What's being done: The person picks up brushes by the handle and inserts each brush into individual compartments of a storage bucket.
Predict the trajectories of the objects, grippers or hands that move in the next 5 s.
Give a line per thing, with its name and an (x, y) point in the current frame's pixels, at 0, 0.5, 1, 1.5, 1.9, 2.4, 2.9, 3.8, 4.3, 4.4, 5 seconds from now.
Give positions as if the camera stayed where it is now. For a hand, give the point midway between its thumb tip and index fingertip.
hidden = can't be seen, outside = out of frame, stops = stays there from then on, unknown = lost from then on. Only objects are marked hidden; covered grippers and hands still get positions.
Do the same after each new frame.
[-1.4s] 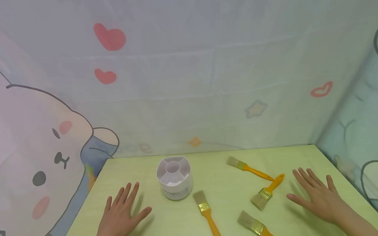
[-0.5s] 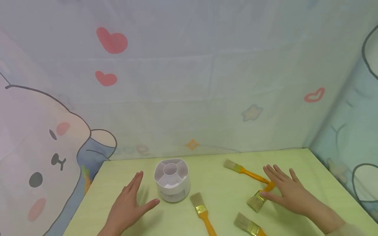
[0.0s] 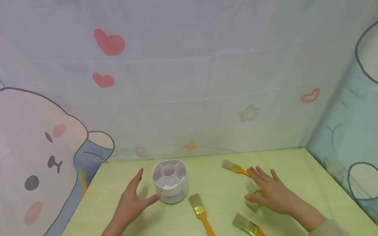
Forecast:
paintbrush with orange handle: (202, 216) (202, 216) (202, 216) (202, 216) (202, 216) (202, 216) (205, 214) (204, 210) stops
left hand: (152, 177) (156, 174) (159, 175) stops
right hand: (242, 178) (232, 185) (218, 194) (211, 203) (205, 209) (201, 211) (205, 206) stops

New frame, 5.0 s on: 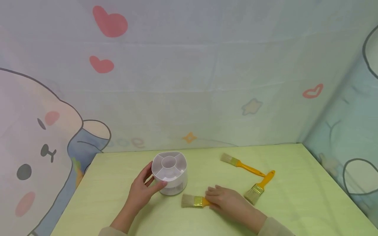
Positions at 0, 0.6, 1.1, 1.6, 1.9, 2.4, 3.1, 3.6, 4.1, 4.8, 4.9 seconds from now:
paintbrush with orange handle: (206, 202) (205, 204) (207, 198) (208, 185) (202, 171) (185, 151) (163, 144) (162, 151) (160, 156) (167, 163) (168, 163)
right hand: (205, 196) (205, 197) (206, 193) (207, 180) (202, 169) (185, 151) (163, 143) (163, 151) (162, 157) (168, 153) (170, 153)

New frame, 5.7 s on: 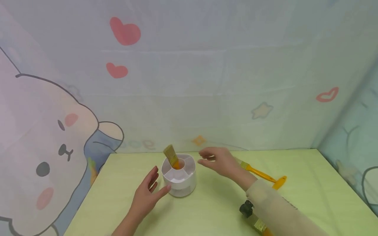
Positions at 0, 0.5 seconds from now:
left hand: (165, 172) (171, 177)
right hand: (197, 156) (212, 164)

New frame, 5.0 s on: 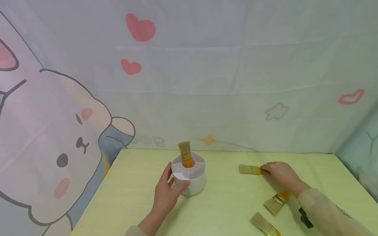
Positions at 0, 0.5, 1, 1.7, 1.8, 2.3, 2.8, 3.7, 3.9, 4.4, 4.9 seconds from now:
narrow paintbrush with orange handle: (261, 170) (260, 164) (233, 154) (196, 152) (193, 152) (191, 165) (192, 164) (194, 168) (193, 172) (191, 175) (191, 175)
right hand: (255, 169) (253, 163) (229, 153) (195, 151) (192, 151) (188, 161) (190, 162) (193, 164) (194, 166) (202, 168) (213, 165)

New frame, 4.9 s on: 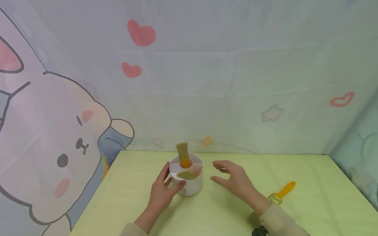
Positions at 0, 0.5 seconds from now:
right hand: (210, 167) (221, 168)

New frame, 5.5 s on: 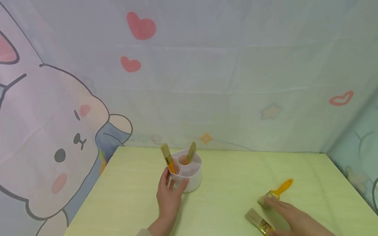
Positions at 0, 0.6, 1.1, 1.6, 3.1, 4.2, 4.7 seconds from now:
wide paintbrush with orange handle: (269, 231) (269, 231) (269, 231) (270, 232) (271, 231) (220, 179) (198, 164)
right hand: (259, 208) (263, 215) (262, 221) (263, 226) (265, 231) (216, 176) (197, 163)

